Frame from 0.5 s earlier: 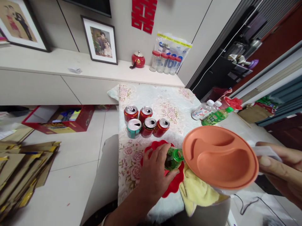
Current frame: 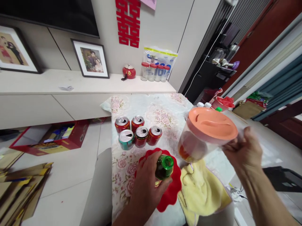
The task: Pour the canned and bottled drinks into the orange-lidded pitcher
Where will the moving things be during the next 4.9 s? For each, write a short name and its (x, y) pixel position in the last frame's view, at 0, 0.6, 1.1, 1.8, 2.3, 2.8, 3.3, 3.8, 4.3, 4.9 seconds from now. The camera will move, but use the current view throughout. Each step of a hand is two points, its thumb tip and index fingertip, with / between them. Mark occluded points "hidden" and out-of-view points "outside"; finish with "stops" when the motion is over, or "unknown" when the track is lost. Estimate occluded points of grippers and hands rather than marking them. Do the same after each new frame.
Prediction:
clear pitcher with orange lid: (204, 135) (188, 133) stops
green bottle cap: hidden (193, 158) (189, 157) (184, 170) (181, 166) (170, 161) (166, 161) (162, 161) (164, 161) (166, 160)
right hand: (243, 129)/(243, 143) (210, 128)/(202, 140) (187, 156)/(189, 155) (183, 174)/(177, 164) (183, 167)/(176, 162) (180, 171)/(161, 167) (170, 168)/(166, 171) (171, 171)/(166, 169) (164, 170)/(163, 168) (174, 168)/(166, 162)

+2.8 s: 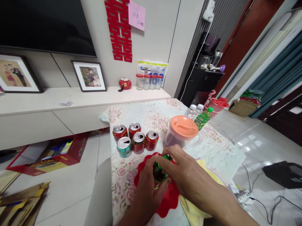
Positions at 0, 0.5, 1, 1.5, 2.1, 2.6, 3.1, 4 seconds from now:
green bottle cap: (165, 160) (162, 162) (159, 163) (161, 162) (164, 162) (163, 167) (163, 163) (163, 163)
right hand: (176, 169)/(156, 167) (167, 169)/(162, 170) (169, 172)/(162, 169) (161, 171)/(160, 170) (170, 167)/(160, 161) (171, 166)/(156, 164) (168, 161)/(162, 166) (164, 166)/(162, 155)

